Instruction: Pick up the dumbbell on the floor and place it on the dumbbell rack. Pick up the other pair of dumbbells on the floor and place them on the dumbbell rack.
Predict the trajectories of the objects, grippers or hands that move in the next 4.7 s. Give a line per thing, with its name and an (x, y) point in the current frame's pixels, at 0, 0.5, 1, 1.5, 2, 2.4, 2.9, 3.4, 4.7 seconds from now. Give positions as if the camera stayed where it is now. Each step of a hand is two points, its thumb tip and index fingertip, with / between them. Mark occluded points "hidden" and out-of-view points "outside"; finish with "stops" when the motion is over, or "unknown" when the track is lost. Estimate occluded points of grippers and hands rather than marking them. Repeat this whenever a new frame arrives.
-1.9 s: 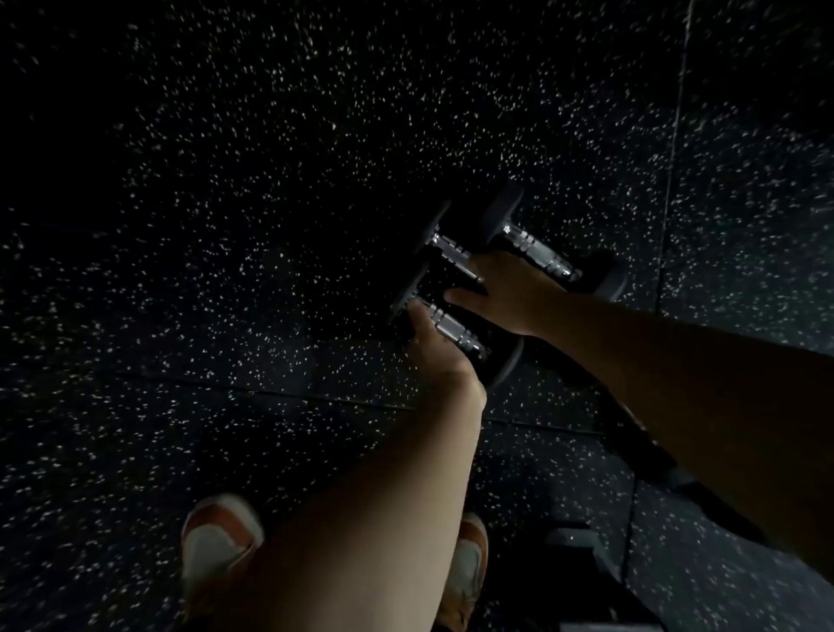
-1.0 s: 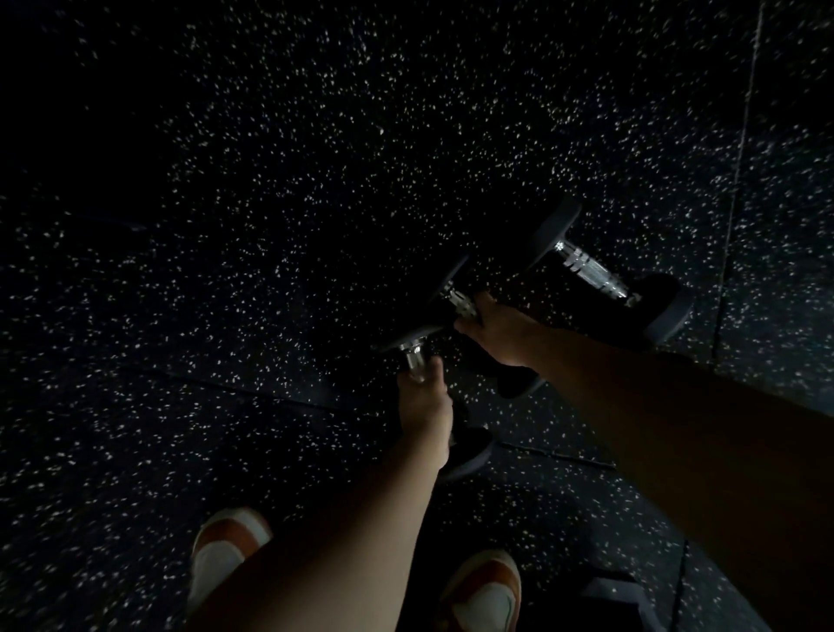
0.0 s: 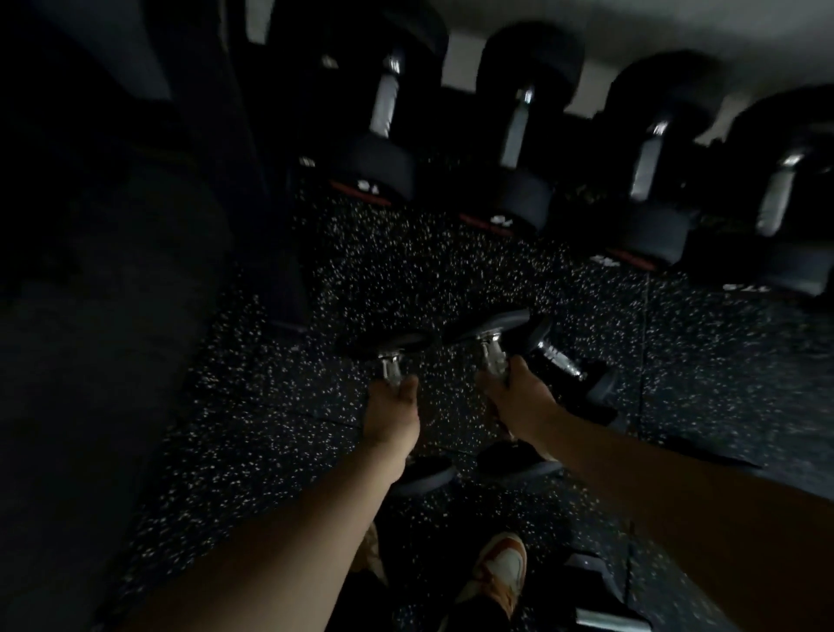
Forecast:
small black dumbbell with chrome handle: (401, 409) (271, 82) outside outside outside outside outside outside hidden
small black dumbbell with chrome handle: (503, 388) (543, 36) outside outside outside outside outside outside hidden
left hand: (412, 372)/(402, 385) outside/(289, 54) outside outside outside outside outside outside (690, 382)/(674, 361)
right hand: (478, 368)/(491, 369) outside/(512, 40) outside outside outside outside outside outside (791, 439)/(794, 410)

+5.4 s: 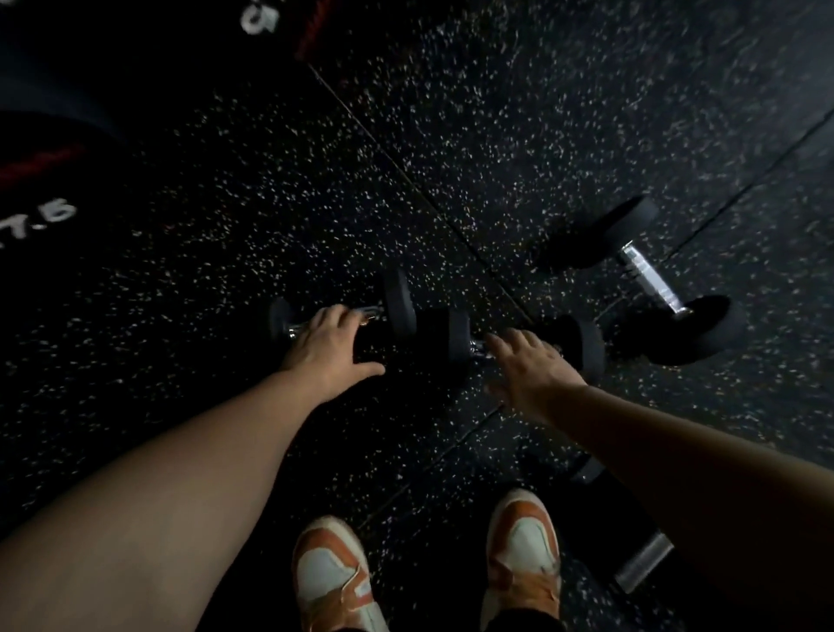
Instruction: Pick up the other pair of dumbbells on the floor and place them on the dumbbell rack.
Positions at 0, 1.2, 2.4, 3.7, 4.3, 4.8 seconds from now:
black dumbbell with chrome handle: (336, 322) (340, 328) (344, 447) hidden hidden hidden
black dumbbell with chrome handle: (515, 349) (514, 348) (549, 415) hidden hidden hidden
left hand: (385, 366)/(357, 310) (381, 334)/(361, 329) (379, 401)/(364, 425) unknown
right hand: (486, 381)/(489, 328) (482, 363)/(497, 343) (503, 384)/(513, 380) unknown

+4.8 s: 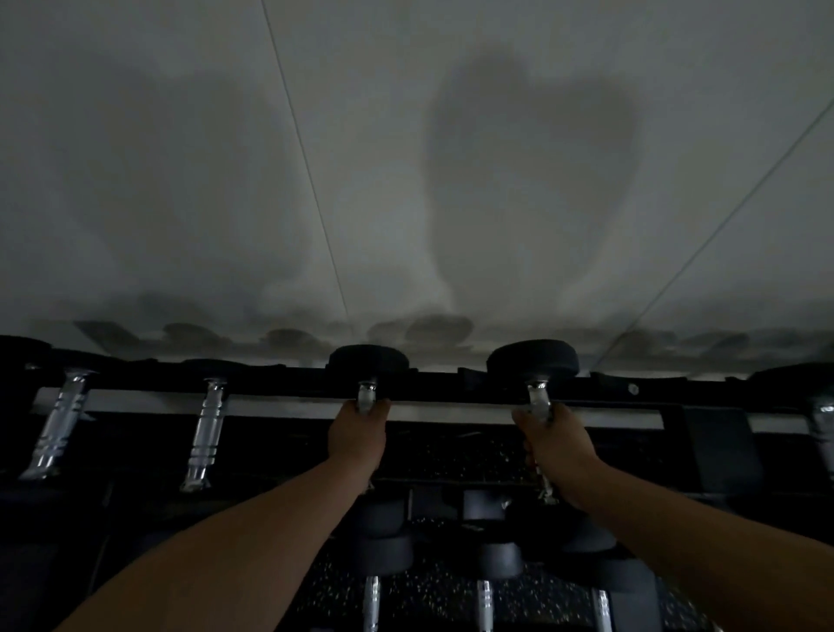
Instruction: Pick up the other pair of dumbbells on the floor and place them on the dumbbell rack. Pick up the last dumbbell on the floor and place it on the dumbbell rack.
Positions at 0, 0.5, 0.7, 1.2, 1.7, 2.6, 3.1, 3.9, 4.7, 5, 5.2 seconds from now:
black dumbbell with chrome handle: (543, 440) (525, 443) (516, 446) stops
left hand: (386, 396)/(378, 413) (386, 396)/(373, 414) (387, 395)/(374, 413) (386, 403)/(367, 409) (452, 490)/(422, 435) outside outside outside outside outside outside
right hand: (515, 410)/(524, 419) (503, 412)/(515, 422) (494, 417)/(506, 426) (490, 411)/(506, 421) (524, 510)/(543, 487) outside outside outside outside outside outside

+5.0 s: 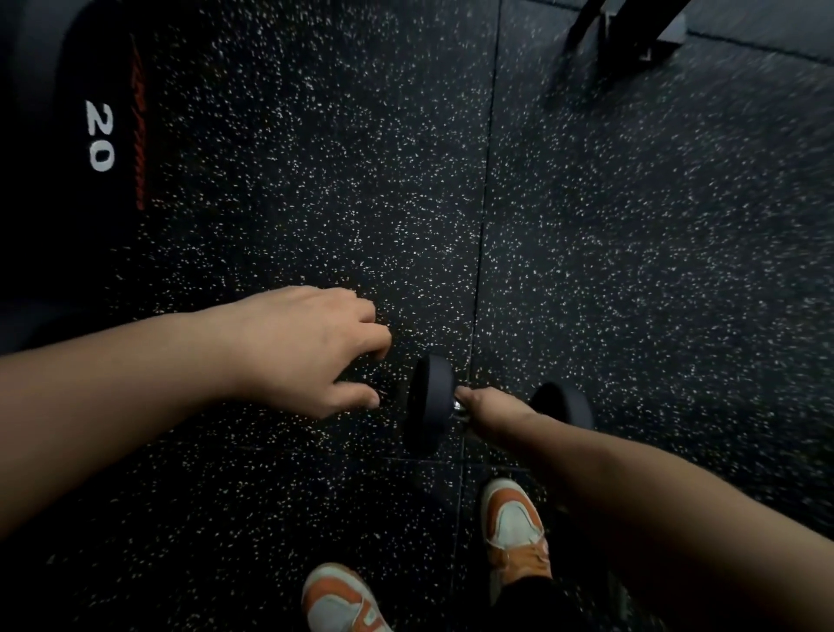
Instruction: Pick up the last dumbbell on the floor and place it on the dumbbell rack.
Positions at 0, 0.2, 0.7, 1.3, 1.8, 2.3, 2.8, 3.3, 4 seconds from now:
black dumbbell with chrome handle: (495, 413) (508, 412) (549, 434) hidden hidden hidden hidden hidden hidden
left hand: (385, 400)/(381, 354) (379, 404)/(378, 359) (359, 383)/(356, 315) unknown
right hand: (466, 424)/(461, 412) (481, 430)/(476, 415) (497, 457)/(487, 434) unknown

